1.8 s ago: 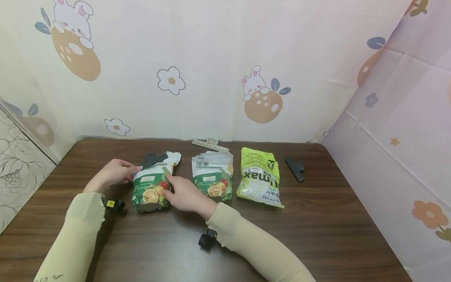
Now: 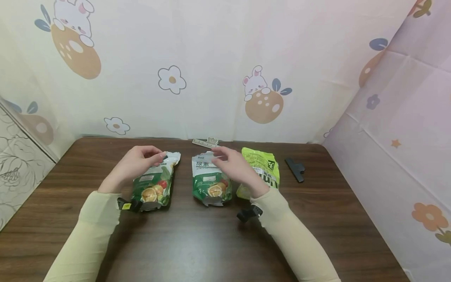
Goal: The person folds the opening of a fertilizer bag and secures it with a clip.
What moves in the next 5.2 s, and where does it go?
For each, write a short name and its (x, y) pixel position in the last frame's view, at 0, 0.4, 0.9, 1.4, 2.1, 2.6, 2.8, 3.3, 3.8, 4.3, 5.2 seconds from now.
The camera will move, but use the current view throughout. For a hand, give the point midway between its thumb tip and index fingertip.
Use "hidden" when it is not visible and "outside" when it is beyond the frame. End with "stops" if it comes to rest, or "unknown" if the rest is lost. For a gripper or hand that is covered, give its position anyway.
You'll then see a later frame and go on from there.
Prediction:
green and white fertilizer bag: (212, 178) (212, 178) (212, 178) (212, 179) (212, 179) (212, 178) (212, 177) (212, 175) (212, 173) (212, 171) (212, 168)
left hand: (170, 156) (193, 149) (199, 157) (198, 163) (201, 162) (200, 159) (198, 153) (199, 151) (199, 147) (199, 147) (196, 149)
right hand: (217, 154) (231, 151) (232, 158) (234, 161) (233, 167) (232, 164) (234, 162) (239, 152) (239, 153) (240, 153) (243, 151)

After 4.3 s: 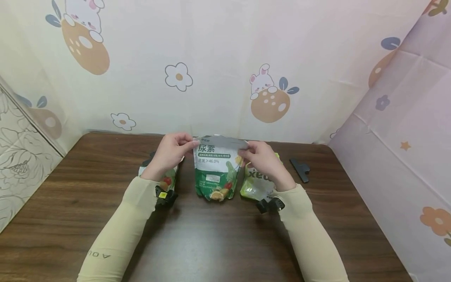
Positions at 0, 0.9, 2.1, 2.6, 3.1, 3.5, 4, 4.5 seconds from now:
right hand: (245, 152) (248, 149) (246, 146) (246, 147) (218, 147) (205, 148) (209, 149) (228, 149)

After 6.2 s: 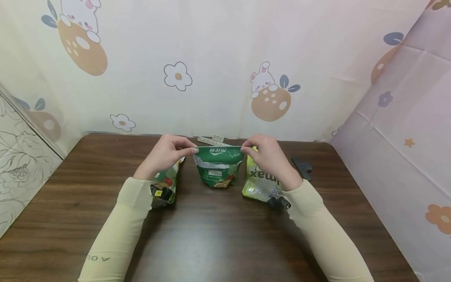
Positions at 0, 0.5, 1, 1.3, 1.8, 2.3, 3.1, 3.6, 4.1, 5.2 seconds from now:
right hand: (248, 150) (251, 148) (252, 135) (243, 137) (230, 143) unknown

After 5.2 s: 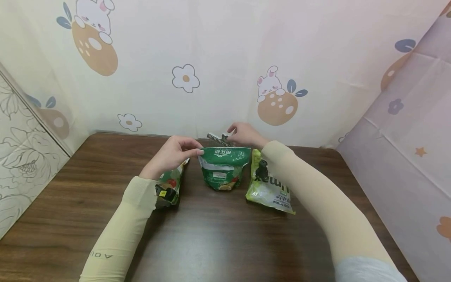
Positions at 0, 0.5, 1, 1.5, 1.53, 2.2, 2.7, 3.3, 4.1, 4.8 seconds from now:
piano-pattern clip: (223, 140) (233, 131) (239, 128) (238, 139) (238, 139) (230, 148) (226, 147) stops
left hand: (209, 152) (209, 153) (209, 156) (209, 157) (209, 157) (211, 158) (210, 157) (212, 158) (207, 162) (207, 162)
right hand: (235, 137) (242, 128) (249, 125) (246, 135) (246, 135) (235, 144) (232, 145) (227, 148) (239, 146) (249, 154)

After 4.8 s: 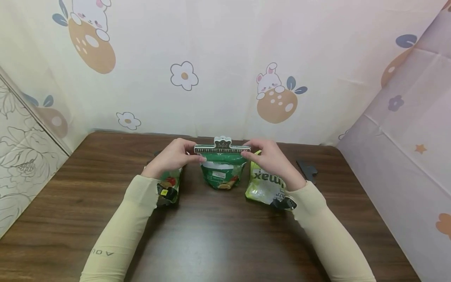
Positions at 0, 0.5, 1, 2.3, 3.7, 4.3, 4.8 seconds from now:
piano-pattern clip: (223, 146) (223, 146) (222, 143) (222, 144) (219, 149) (218, 155) (217, 156)
right hand: (248, 152) (252, 158) (251, 159) (251, 159) (247, 159) (242, 165) (241, 168)

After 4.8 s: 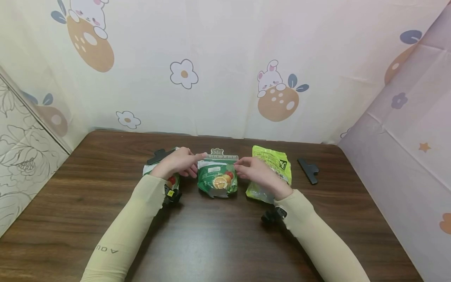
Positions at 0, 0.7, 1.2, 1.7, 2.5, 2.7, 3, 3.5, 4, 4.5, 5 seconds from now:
piano-pattern clip: (217, 155) (204, 156) stops
lime-yellow Umax fertilizer bag: (271, 176) (271, 176) (271, 176) (271, 176) (271, 176) (271, 176) (271, 178) (271, 178) (272, 178) (274, 174) (277, 167)
left hand: (208, 160) (210, 154) (225, 153) (244, 149) (270, 146) (269, 147) (269, 148) (265, 148) (268, 144) (271, 137) (276, 131)
right hand: (241, 167) (261, 150) (290, 150) (301, 159) (302, 165) (301, 166) (298, 169) (298, 172) (302, 170) (307, 166) (314, 159)

